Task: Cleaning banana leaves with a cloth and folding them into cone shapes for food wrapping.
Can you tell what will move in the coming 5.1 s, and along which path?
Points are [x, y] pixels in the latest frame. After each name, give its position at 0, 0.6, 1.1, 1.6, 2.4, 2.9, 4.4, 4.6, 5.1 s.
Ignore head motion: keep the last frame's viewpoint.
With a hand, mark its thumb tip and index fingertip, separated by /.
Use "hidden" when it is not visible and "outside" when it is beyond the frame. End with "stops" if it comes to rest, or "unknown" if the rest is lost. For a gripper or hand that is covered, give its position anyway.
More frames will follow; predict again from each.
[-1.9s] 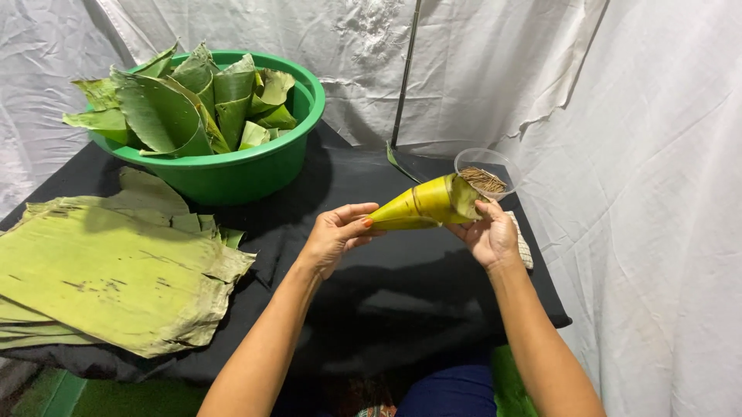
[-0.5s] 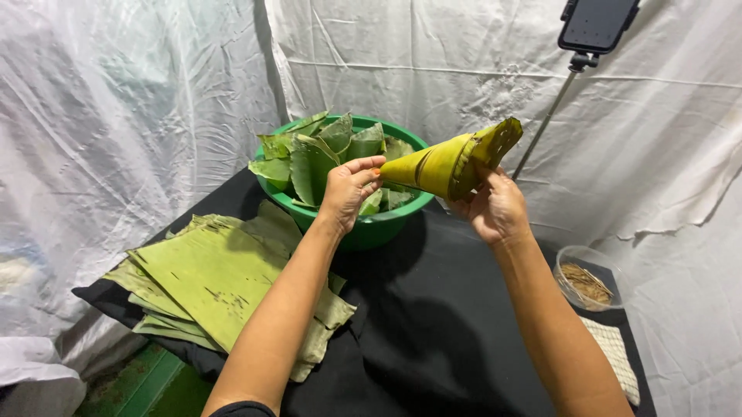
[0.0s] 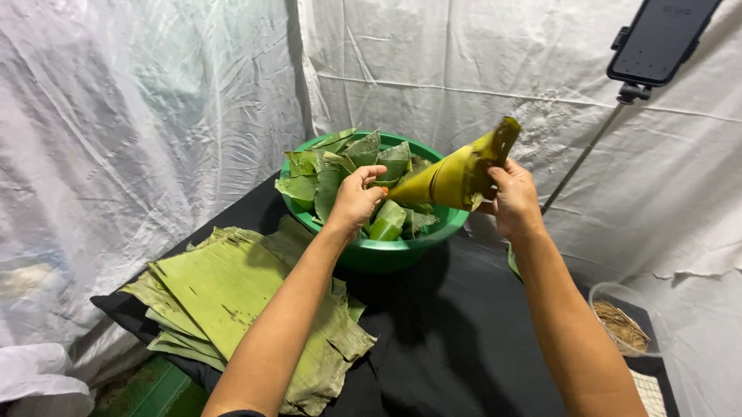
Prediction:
yellow-green banana leaf cone: [458, 176] [382, 205] [385, 201] [377, 203] [377, 205] [388, 221] [388, 224] stops
dark green banana leaf cone: hidden hidden hidden [407, 205] [398, 209] [397, 192] [410, 186] [415, 185] [418, 211]
left hand: [386, 194]/[385, 169] [373, 200]/[367, 146] [361, 210]/[373, 207] [357, 215]/[366, 207] [353, 212]/[364, 168] [364, 209]/[376, 204] [369, 212]/[369, 207] [367, 210]/[365, 206] [363, 218]/[377, 194]
right hand: [486, 168]/[482, 161] [392, 204]/[390, 208] [403, 204]/[406, 189] [398, 209]/[399, 187] [398, 203]/[394, 201] [428, 200]/[420, 196] [438, 188]/[441, 192] [443, 184]/[448, 189] [423, 202]/[426, 191]

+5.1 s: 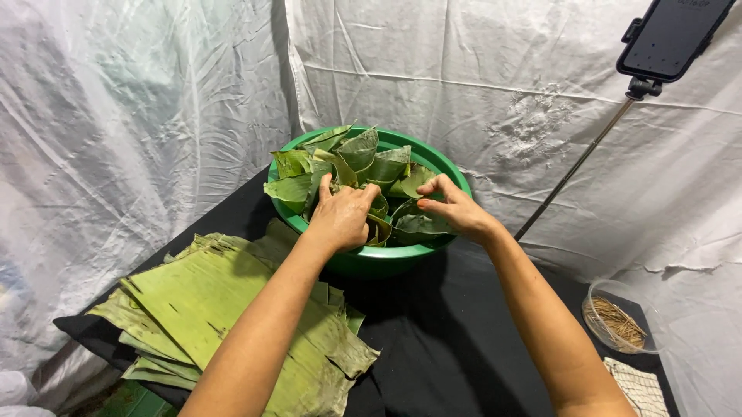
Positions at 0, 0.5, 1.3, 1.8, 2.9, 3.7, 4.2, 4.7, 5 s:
yellow-green banana leaf cone: [376, 228] [379, 226] [293, 171] stops
dark green banana leaf cone: [420, 225] [417, 228] [426, 225] [330, 221] stops
left hand: [355, 223]/[369, 197] [363, 225]/[378, 202] [327, 237]/[303, 206] [325, 231]/[288, 213] [272, 158]/[273, 147] [250, 168]/[229, 168] [282, 207]/[274, 187] [276, 194]/[271, 171] [274, 190]/[263, 171]
right hand: [418, 204]/[420, 192] [417, 212]/[411, 200] [432, 209]/[426, 204] [444, 213]/[452, 188] [414, 246]/[430, 237] [464, 249]/[460, 244] [445, 209]/[454, 204] [431, 228]/[449, 222] [432, 233]/[448, 221]

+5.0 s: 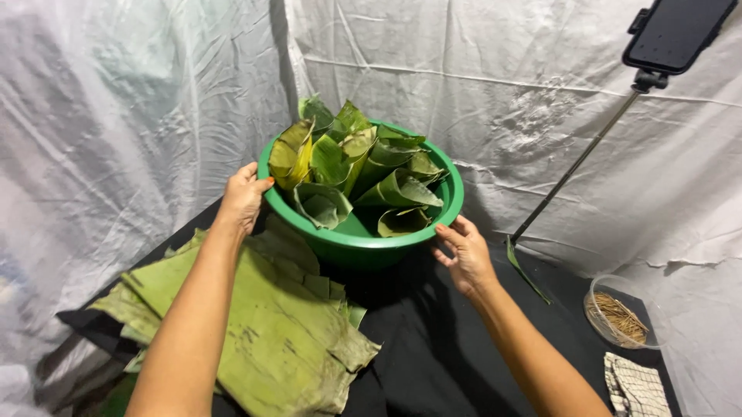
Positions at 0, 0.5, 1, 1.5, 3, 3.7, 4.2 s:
green plastic basin: [361, 195] [371, 210] stops
flat banana leaf piece: [255, 322] [255, 322] [252, 354] [252, 364] [490, 364] [556, 395] [558, 391]
white checked cloth: [635, 386] [635, 386] [635, 386] [635, 386] [635, 386] [651, 407] [685, 377]
left hand: [276, 180]/[265, 161] [241, 220]/[238, 203] [190, 294]/[160, 271] [189, 305]/[144, 259] [361, 327]/[367, 302] [418, 354]/[430, 342] [419, 360]/[432, 335]
right hand: [432, 223]/[448, 212] [405, 284]/[414, 262] [332, 361]/[335, 317] [350, 344]/[351, 303] [580, 339]/[598, 318] outside/[634, 390] [715, 409]/[701, 365]

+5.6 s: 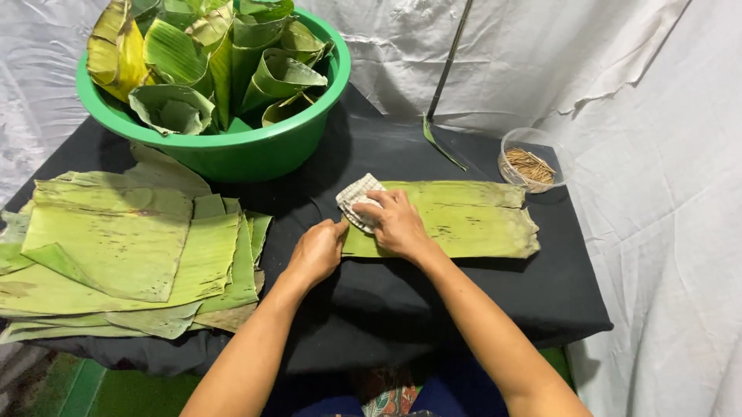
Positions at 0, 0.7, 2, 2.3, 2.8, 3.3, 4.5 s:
white checked cloth: [362, 200] [483, 201] [374, 194] [413, 196] [449, 197] [426, 236] [489, 211]
right hand: [379, 224]/[355, 209] [499, 224]/[479, 202] [391, 220]/[367, 201] [428, 217]/[404, 203] [465, 221]/[442, 197] [444, 257]/[419, 249] [499, 236]/[477, 213]

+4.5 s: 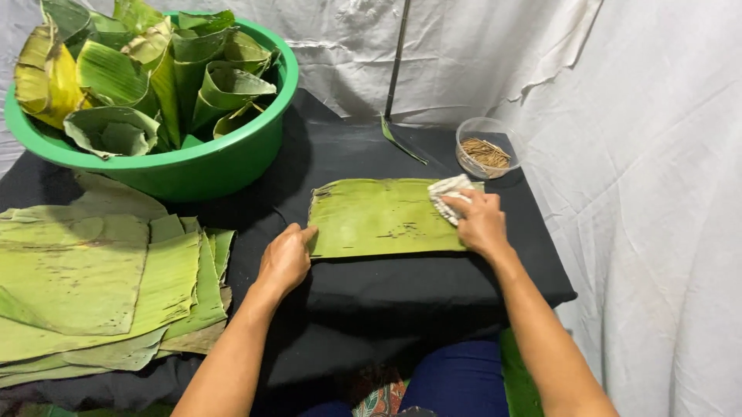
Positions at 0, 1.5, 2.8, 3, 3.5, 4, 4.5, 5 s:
white checked cloth: [451, 198] [364, 201] [442, 194] [453, 190] [372, 195] [446, 192] [420, 223] [451, 210]
right hand: [466, 221]/[443, 202] [373, 225]/[357, 211] [454, 215]/[433, 201] [465, 208]/[447, 191] [387, 219]/[365, 204] [463, 214]/[439, 193] [436, 251]/[412, 229] [450, 232]/[436, 204]

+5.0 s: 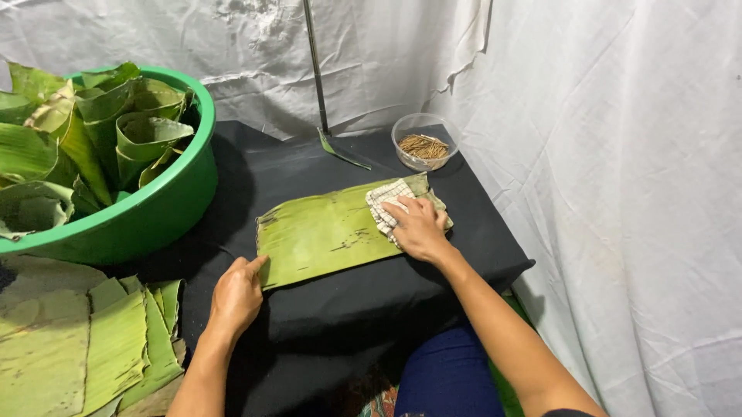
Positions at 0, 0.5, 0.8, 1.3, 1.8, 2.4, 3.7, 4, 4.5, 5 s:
white checked cloth: [397, 208] [398, 214] [398, 214] [397, 205] [332, 218] [390, 197] [382, 203] [295, 216] [401, 197] [310, 210]
left hand: [253, 278]/[266, 260] [255, 279]/[266, 260] [306, 254]/[307, 228] [431, 234]/[420, 202] [341, 250]/[354, 230] [396, 221]/[410, 205] [388, 226]/[400, 213] [300, 237]/[318, 224] [399, 221]/[418, 205] [314, 234]/[330, 219]
right hand: [399, 230]/[382, 206] [440, 213]/[440, 194] [438, 213]/[434, 198] [436, 214]/[433, 198] [438, 214]/[434, 201] stops

